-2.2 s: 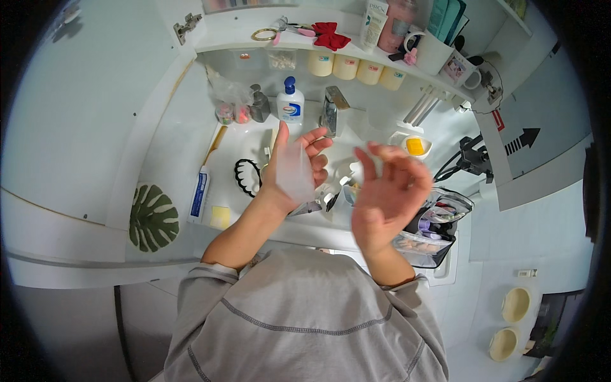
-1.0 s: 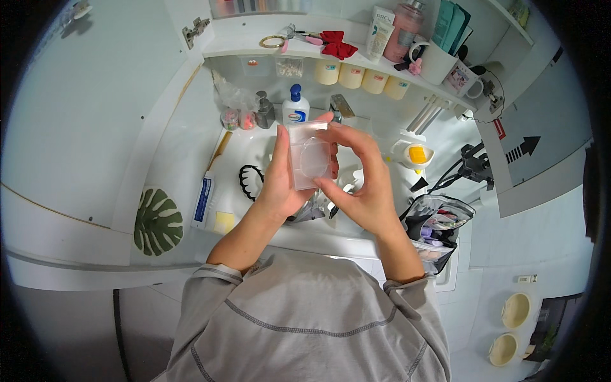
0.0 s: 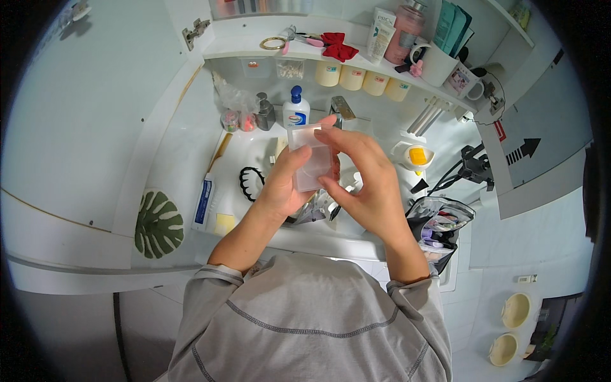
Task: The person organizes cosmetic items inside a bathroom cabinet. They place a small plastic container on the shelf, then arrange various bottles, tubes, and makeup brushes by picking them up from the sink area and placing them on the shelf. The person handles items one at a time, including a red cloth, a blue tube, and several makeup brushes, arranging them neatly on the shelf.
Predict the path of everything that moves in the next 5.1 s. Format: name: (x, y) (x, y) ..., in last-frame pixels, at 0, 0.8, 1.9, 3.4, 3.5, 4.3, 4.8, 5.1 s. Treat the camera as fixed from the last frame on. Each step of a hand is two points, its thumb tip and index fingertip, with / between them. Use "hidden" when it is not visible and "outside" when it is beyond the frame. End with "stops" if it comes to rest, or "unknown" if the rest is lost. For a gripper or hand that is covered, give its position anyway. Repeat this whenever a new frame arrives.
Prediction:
translucent plastic organizer box: (311, 159) (315, 159) (326, 160) (328, 11) stops
left hand: (304, 146)/(329, 122) (306, 146)/(330, 124) (287, 131)/(332, 125) (304, 22)/(306, 1) (306, 22)/(308, 1) (311, 20)/(313, 2) (306, 18)/outside (313, 29)/outside
right hand: (332, 178)/(328, 132) (331, 180)/(328, 136) (349, 168)/(345, 153) (345, 23)/(341, 5) (345, 23)/(341, 5) (344, 19)/(342, 6) (347, 19)/(345, 3) (329, 30)/(338, 6)

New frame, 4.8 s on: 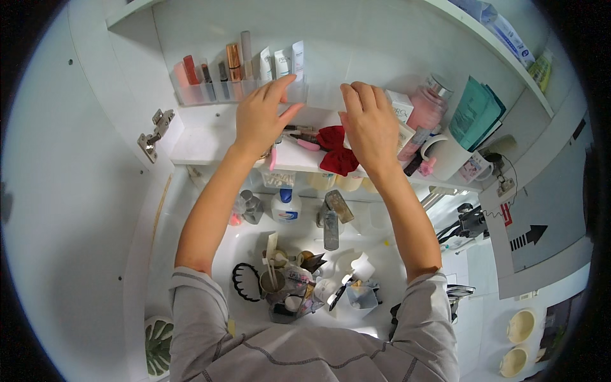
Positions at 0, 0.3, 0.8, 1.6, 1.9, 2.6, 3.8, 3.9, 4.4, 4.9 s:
translucent plastic organizer box: (327, 96) (332, 112) (332, 102) (324, 94) (324, 93) (324, 94) (327, 92) (328, 93) (334, 97) (334, 97)
left hand: (296, 106)/(292, 77) (307, 134)/(312, 83) (308, 129)/(306, 81) (301, 107)/(303, 83) (302, 107)/(305, 82) (300, 108)/(304, 83) (300, 103)/(303, 79) (300, 103)/(304, 78) (298, 117)/(309, 91) (311, 134)/(310, 102)
right hand: (350, 111)/(348, 89) (330, 138)/(342, 99) (343, 129)/(355, 89) (343, 108)/(339, 89) (342, 106)/(339, 89) (342, 107)/(338, 88) (344, 107)/(340, 82) (345, 108)/(340, 82) (347, 123)/(345, 97) (332, 129)/(331, 104)

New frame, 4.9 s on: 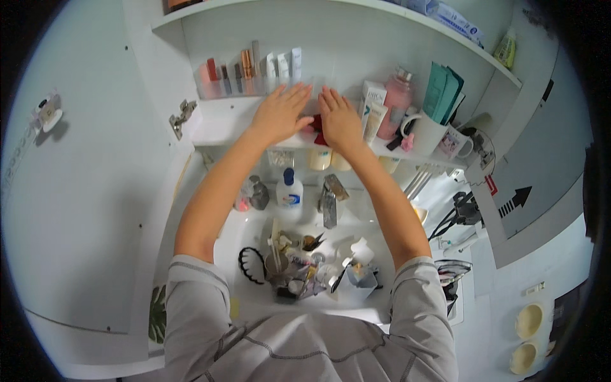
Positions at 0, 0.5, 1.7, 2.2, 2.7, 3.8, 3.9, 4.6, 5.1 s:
dark purple lighter: (394, 143) (394, 143) (394, 143) (394, 143) (393, 143) (378, 160) (367, 179) (319, 169) (316, 173)
left hand: (307, 119)/(306, 93) (290, 104)/(295, 89) unknown
right hand: (325, 115)/(323, 94) (348, 102)/(338, 86) (398, 103)/(395, 92) (401, 110)/(398, 100) (399, 141)/(399, 132) (382, 184)/(378, 174) (371, 204)/(369, 198) (361, 216)/(355, 212) (359, 216)/(350, 206)

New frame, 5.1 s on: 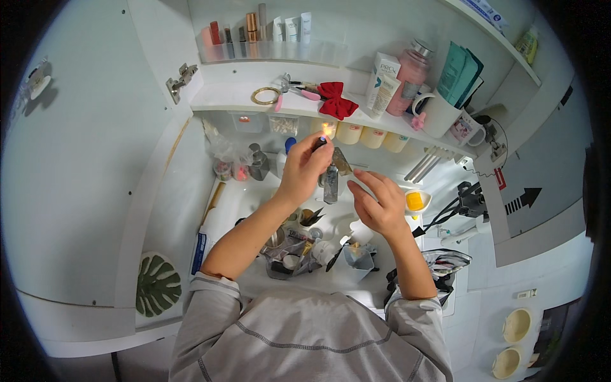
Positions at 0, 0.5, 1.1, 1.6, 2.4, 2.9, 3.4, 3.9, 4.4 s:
dark purple lighter: (319, 144) (315, 148) (354, 49) (344, 47) stops
red fabric bow: (336, 101) (336, 101) (336, 101) (336, 101) (336, 101) (341, 101) (350, 83) (238, 77) (233, 87)
left hand: (331, 145)/(328, 158) (315, 142)/(330, 138) (307, 134)/(305, 110) (296, 147)/(298, 130) (306, 153)/(312, 139) (340, 113)/(346, 97) (342, 101)/(347, 98) (237, 89)/(241, 83) (299, 114)/(307, 93)
right hand: (362, 194)/(353, 183) (358, 184)/(354, 171) (366, 36)/(367, 31) (352, 29)/(354, 29) (403, 91)/(402, 74) (391, 93)/(390, 75) (397, 99)/(397, 75) (336, 111)/(331, 99) (328, 104)/(320, 95)

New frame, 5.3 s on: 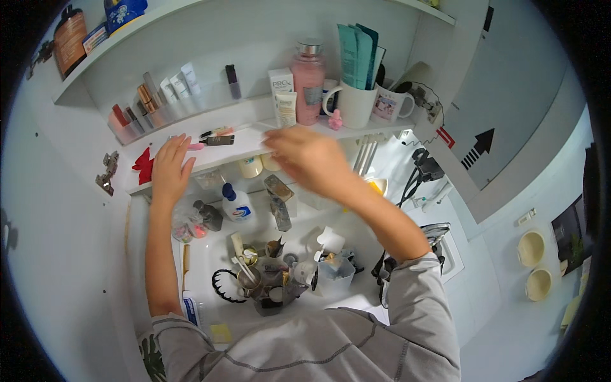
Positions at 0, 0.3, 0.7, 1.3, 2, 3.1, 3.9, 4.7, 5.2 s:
large white mug: (356, 106) (358, 106) (352, 108) (364, 106) (364, 106) (361, 109) (365, 144) (227, 247) (201, 267)
bunch of teal sachets: (359, 57) (359, 57) (345, 57) (345, 48) (354, 44) (370, 52) (412, 75) (221, 351) (178, 260)
left hand: (189, 160)/(188, 139) (222, 149)/(225, 126) (289, 137)/(296, 114) (348, 76)/(331, 42) (351, 50)/(338, 36) (356, 103)/(345, 70) (355, 144)/(331, 83) (236, 342)/(215, 336) (204, 269)/(188, 265)
right hand: (282, 156)/(274, 143) (374, 97)/(374, 89) (355, 98)/(359, 95) (361, 63)/(364, 65) (375, 51)/(380, 60) (363, 67)/(364, 57) (383, 103)/(383, 76) (230, 350)/(209, 344) (277, 301)/(265, 286)

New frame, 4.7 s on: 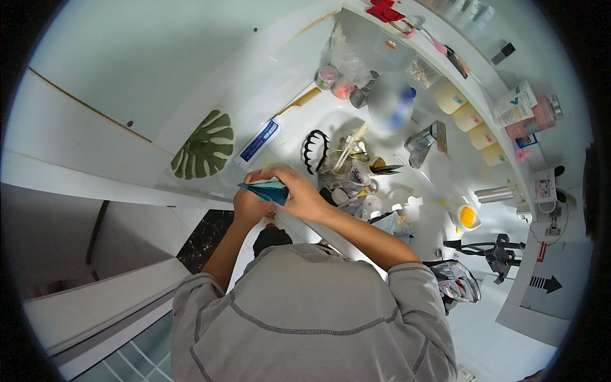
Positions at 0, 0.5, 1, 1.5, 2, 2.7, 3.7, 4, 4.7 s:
large white mug: (385, 126) (318, 114) (335, 128) (339, 138) stops
bunch of teal sachets: (266, 190) (310, 90) (336, 96) (329, 108) (335, 108) stops
dark brown torn wrapper: (386, 169) (386, 169) (386, 169) (386, 169) (386, 169) (390, 179) (386, 190) (380, 189) (392, 191)
left hand: (278, 195)/(267, 174) (323, 118)/(310, 102) (339, 123)/(325, 115) (331, 134)/(322, 119) (367, 159)/(373, 156) (368, 145)/(373, 142) (357, 159)/(364, 155) (362, 165)/(369, 158) (375, 178)/(375, 175)
right hand: (274, 197)/(266, 174) (360, 204)/(367, 183) (377, 250)/(384, 237) (375, 232)/(379, 218) (371, 219)/(379, 196) (384, 188)/(386, 181) (384, 201)/(397, 181) (374, 200)/(382, 177) (387, 201)/(387, 194)

